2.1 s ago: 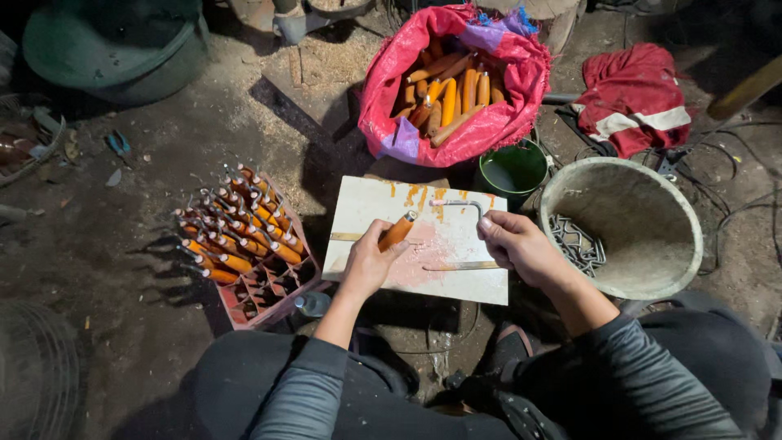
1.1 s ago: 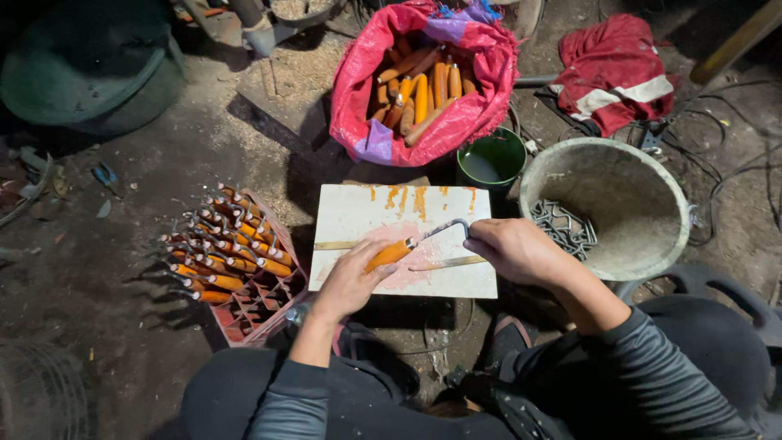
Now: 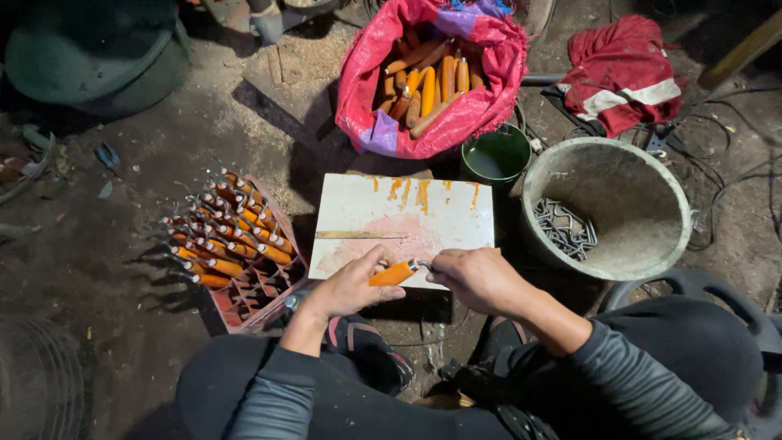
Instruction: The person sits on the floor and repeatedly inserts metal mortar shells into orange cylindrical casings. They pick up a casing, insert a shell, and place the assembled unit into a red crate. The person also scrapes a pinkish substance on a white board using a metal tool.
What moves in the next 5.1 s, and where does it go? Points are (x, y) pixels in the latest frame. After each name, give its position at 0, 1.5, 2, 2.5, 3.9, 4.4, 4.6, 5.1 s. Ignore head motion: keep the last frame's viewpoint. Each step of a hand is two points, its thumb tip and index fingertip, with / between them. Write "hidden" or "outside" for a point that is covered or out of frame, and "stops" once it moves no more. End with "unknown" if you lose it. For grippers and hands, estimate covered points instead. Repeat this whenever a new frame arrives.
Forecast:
orange wooden handle with metal collar: (390, 275) (397, 279) (379, 282) (371, 244) (375, 239) (362, 228) (371, 222) (384, 227)
bent metal rod: (425, 265) (430, 265) (443, 247) (442, 247) (422, 264) (416, 233) (416, 214) (424, 222)
thin wooden stick: (447, 258) (447, 258) (447, 258) (447, 250) (406, 255) stops
left hand: (403, 293)/(398, 268) (405, 284)/(414, 279) (392, 266)/(399, 276) (371, 247)/(365, 248) (374, 246)/(368, 245) (370, 234)/(363, 218) (378, 229)/(370, 212) (394, 233)/(386, 213)
right hand: (434, 280)/(442, 273) (440, 284)/(454, 278) (460, 258)/(471, 259) (455, 249)/(459, 265) (430, 274)/(431, 288) (427, 242)/(435, 264) (428, 228)/(434, 255) (432, 238)/(435, 264)

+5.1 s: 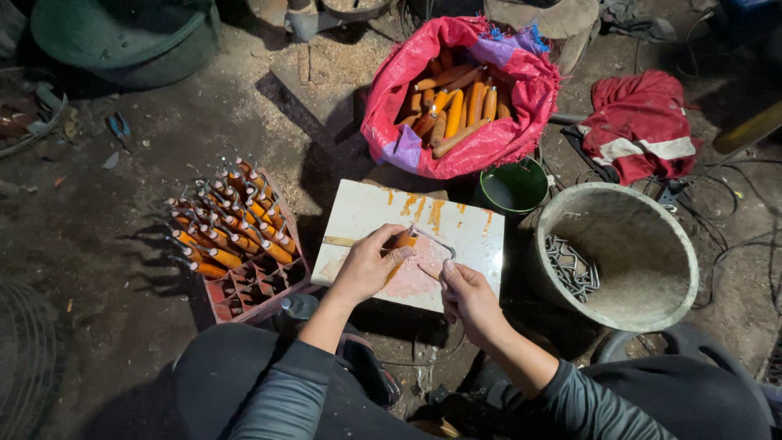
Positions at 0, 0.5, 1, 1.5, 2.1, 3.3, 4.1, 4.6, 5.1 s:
orange wooden handle with metal collar: (401, 244) (395, 258) (409, 290) (404, 303) (405, 311) (392, 323) (410, 308) (396, 323) (413, 302)
bent metal rod: (442, 244) (459, 251) (443, 285) (438, 296) (448, 298) (449, 299) (444, 298) (451, 297) (448, 287)
left hand: (411, 252)/(404, 231) (402, 270)/(406, 250) (411, 292)/(417, 281) (422, 323)/(417, 295) (412, 296)/(424, 310) (416, 305)/(426, 316) (418, 290)/(429, 301) (418, 310)/(424, 308) (416, 286)/(421, 301)
right hand: (448, 262)/(448, 288) (470, 271)/(487, 283) (451, 303)/(466, 298) (455, 310)/(456, 302) (465, 307)/(473, 300) (467, 311)/(474, 304) (447, 313)/(466, 308) (464, 312)/(475, 304) (454, 306)/(474, 303)

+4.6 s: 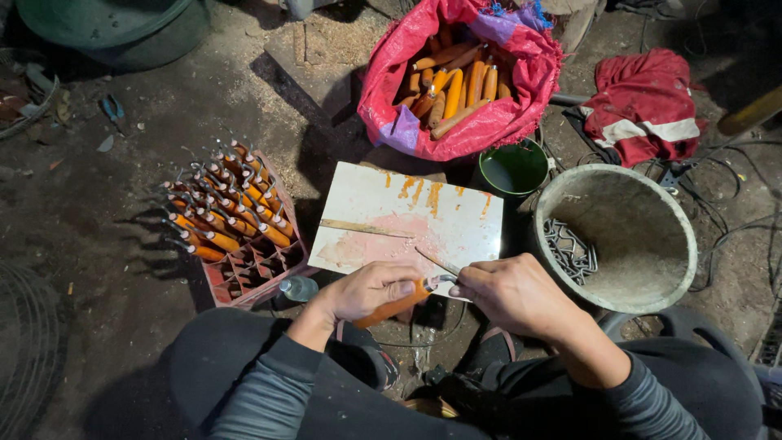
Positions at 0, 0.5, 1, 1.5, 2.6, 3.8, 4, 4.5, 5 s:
orange wooden handle with metal collar: (393, 304) (410, 284) (410, 281) (430, 246) (413, 275) (428, 252) (424, 257) (403, 227) (404, 238)
bent metal rod: (448, 279) (446, 269) (438, 272) (413, 178) (388, 193) (409, 176) (404, 181) (394, 185) (403, 200)
left hand: (415, 292)/(421, 290) (414, 267)/(419, 284) (412, 269)/(423, 278) (425, 225)/(419, 215) (429, 246)/(402, 219) (406, 229)/(389, 200) (428, 239)/(392, 195) (420, 228)/(398, 185) (421, 230)/(411, 200)
right hand: (462, 294)/(473, 286) (452, 288)/(473, 285) (446, 286)/(466, 274) (422, 252)/(418, 244) (431, 257)/(401, 279) (460, 228)/(411, 254) (455, 232)/(411, 261) (501, 176)/(507, 177) (505, 185)/(504, 185)

